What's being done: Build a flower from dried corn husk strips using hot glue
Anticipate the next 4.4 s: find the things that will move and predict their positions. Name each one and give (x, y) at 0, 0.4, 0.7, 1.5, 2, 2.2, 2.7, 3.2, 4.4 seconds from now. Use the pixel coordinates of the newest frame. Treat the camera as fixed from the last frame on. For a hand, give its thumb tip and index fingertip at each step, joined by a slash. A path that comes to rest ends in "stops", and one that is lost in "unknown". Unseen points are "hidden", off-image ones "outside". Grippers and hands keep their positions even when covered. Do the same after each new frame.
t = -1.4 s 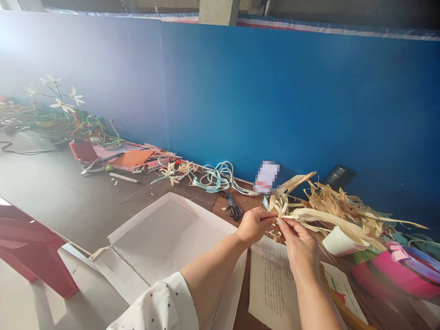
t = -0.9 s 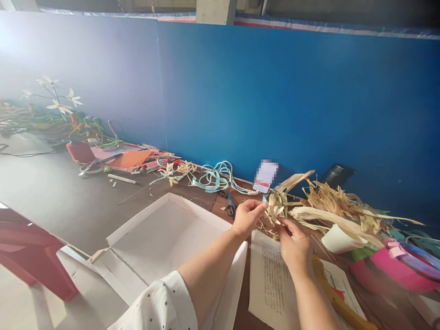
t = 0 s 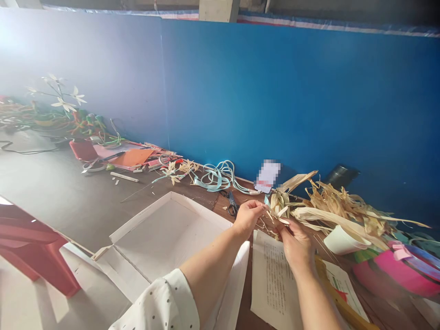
left hand: (269, 205)/(264, 211) (277, 209)/(269, 213) (279, 211)/(272, 214) (274, 213)/(269, 216) (275, 214)/(266, 216) (275, 213)/(265, 216) (277, 216)/(273, 216) (277, 212)/(273, 216) (280, 213)/(272, 215)

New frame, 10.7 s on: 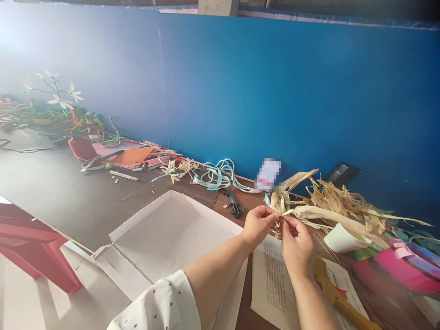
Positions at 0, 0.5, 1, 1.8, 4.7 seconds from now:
small corn husk flower: (281, 212) (284, 213) (283, 212) (281, 213) (286, 220)
left hand: (283, 214)/(276, 217) (284, 216)/(278, 219) (279, 217)/(279, 212) (280, 215)/(278, 214) (285, 222)/(281, 221)
right hand: (283, 219)/(283, 217) (284, 219)/(284, 218) (282, 218)/(283, 217) (279, 218)/(280, 215) (300, 216)/(293, 217)

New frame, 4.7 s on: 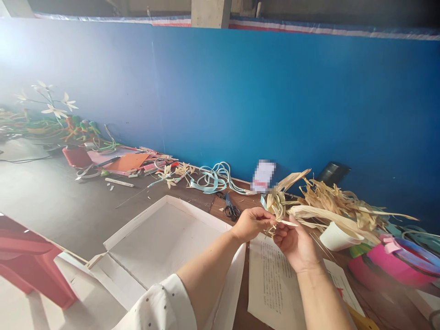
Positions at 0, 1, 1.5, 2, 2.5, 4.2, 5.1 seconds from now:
left hand: (278, 222)/(275, 221) (278, 225)/(279, 222) (275, 220)/(275, 218) (274, 218)/(273, 217) (273, 217)/(272, 217) (270, 211)/(269, 214) (271, 210)/(266, 215)
right hand: (293, 215)/(286, 217) (289, 218)/(292, 225) stops

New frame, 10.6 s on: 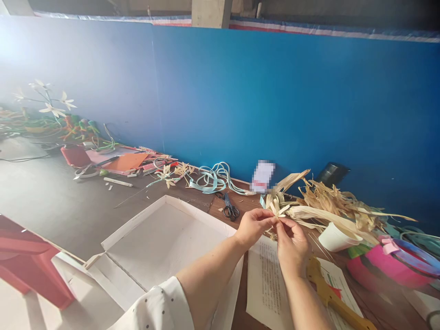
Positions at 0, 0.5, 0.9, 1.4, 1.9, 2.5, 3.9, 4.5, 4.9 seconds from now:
small corn husk flower: (278, 212) (277, 213) (274, 209) (279, 219) (278, 217) (278, 215) (277, 217) (280, 220) (283, 222)
left hand: (279, 219)/(277, 217) (273, 217)/(273, 218) (269, 213)/(269, 216) (274, 220)/(273, 222) (272, 218)/(271, 222) (273, 218)/(272, 223) (271, 218)/(270, 222) (276, 223)/(273, 224) (278, 225)/(275, 224)
right hand: (277, 219)/(279, 219) (273, 219)/(275, 218) (275, 218)/(276, 214) (286, 218)/(285, 221) (282, 220)/(281, 221) (279, 220)/(278, 222) (280, 221)/(281, 216) (284, 219)/(282, 217) (285, 219)/(287, 216)

